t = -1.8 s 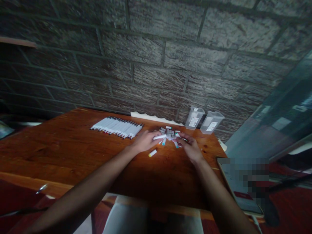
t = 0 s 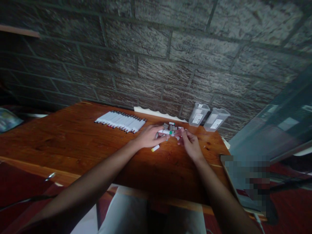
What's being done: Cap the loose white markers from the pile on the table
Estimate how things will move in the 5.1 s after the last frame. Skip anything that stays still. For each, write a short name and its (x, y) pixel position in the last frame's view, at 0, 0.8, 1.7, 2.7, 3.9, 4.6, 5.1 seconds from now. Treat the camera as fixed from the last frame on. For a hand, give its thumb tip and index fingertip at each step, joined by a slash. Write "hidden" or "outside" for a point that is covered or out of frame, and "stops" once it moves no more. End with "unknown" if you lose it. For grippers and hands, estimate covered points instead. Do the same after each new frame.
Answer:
white marker with green ends: (164, 132) hidden (131, 112) (147, 118) (155, 118) (160, 126) (164, 128)
white cap with green end: (170, 133) hidden (125, 103) (149, 116) (144, 112) (149, 123) hidden
left hand: (166, 136)/(162, 136) (156, 121)/(149, 133) (129, 103)/(134, 105) (156, 119)/(158, 116) (154, 114)/(156, 115) (160, 124)/(154, 124) (161, 134)/(164, 129)
right hand: (181, 129)/(175, 134) (178, 132)/(175, 139) (160, 130)/(158, 129) (170, 133)/(170, 128) (174, 128)/(175, 126) (173, 129)/(172, 129) (175, 128)/(170, 129)

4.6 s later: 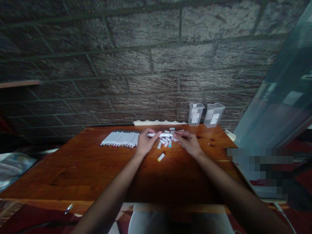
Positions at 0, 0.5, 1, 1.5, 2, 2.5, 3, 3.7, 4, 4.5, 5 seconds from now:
white marker with green ends: (160, 135) (165, 137) (153, 139) (152, 137) (152, 134) (170, 123) (204, 103) (197, 110) stops
white uncapped marker: hidden hidden hidden hidden hidden hidden hidden hidden (146, 136) (145, 136) (152, 131)
white cap with green end: (151, 135) hidden hidden hidden (143, 125) (160, 123) hidden hidden hidden hidden hidden
white cap with green end: (170, 135) (171, 135) (167, 138) (164, 140) (160, 142) (180, 124) hidden hidden hidden hidden hidden
left hand: (160, 133)/(155, 135) (164, 142)/(165, 137) (161, 136)/(155, 146) unknown
right hand: (173, 135)/(173, 135) (174, 134)/(171, 136) (173, 135)/(172, 138) (174, 134)/(173, 141) (169, 141)/(168, 140) (186, 124)/(185, 124) (209, 97)/(210, 99) (179, 133)/(178, 137) (180, 134)/(181, 140) (174, 140)/(177, 147) (165, 152)/(163, 148)

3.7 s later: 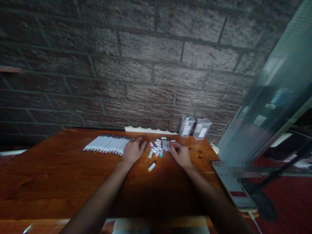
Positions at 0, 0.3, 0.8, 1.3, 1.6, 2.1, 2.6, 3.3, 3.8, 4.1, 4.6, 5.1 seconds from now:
white uncapped marker: hidden (138, 143) (137, 143) (146, 139) stops
white cap with yellow end: (152, 167) (152, 167) (152, 167) (152, 167) (153, 167) hidden hidden (170, 156) stops
left hand: (145, 142)/(143, 140) (138, 146)/(135, 144) (137, 146)/(136, 146) (147, 137)/(147, 137) (146, 136)/(145, 137) (147, 136)/(148, 135) (147, 136)/(147, 135) (147, 135)/(147, 135) (147, 135)/(146, 135) (147, 135)/(145, 136) (147, 136)/(146, 136) (148, 136)/(148, 137)
right hand: (172, 143)/(171, 146) (173, 144)/(173, 150) (167, 149)/(170, 157) (157, 161)/(155, 157) (153, 169)/(150, 169) (166, 157)/(164, 157) (167, 155)/(165, 154) (175, 150)/(172, 151) (178, 147)/(176, 147) (181, 144)/(178, 145) (185, 147)/(181, 145) (182, 147)/(181, 146)

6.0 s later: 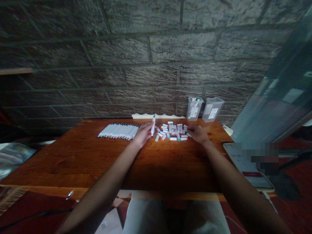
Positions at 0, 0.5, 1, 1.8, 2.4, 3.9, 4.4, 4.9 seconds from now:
white uncapped marker: (153, 126) (156, 129) (157, 129) (163, 139) (162, 137) (159, 134) (157, 128) (156, 130)
left hand: (155, 124)/(155, 124) (158, 126)/(158, 128) (158, 126)/(159, 128) (166, 140)/(166, 139) (164, 138)/(165, 136) (162, 133)/(162, 127) (160, 131)/(160, 125) (157, 128)/(157, 123)
right hand: (188, 130)/(186, 130) (187, 128)/(186, 128) (187, 128)/(185, 128) (178, 136)/(177, 136) (176, 136)/(174, 138) (175, 137)/(173, 138) (174, 138)/(172, 139) (176, 133)/(174, 133)

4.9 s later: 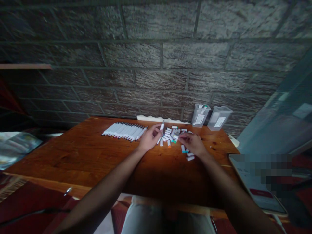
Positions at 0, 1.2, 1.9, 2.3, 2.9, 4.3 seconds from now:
right hand: (180, 138)/(178, 137) (176, 143)/(175, 142) (187, 132)/(186, 135) (188, 132)/(190, 129) (185, 136)/(185, 134) (183, 138)/(183, 137)

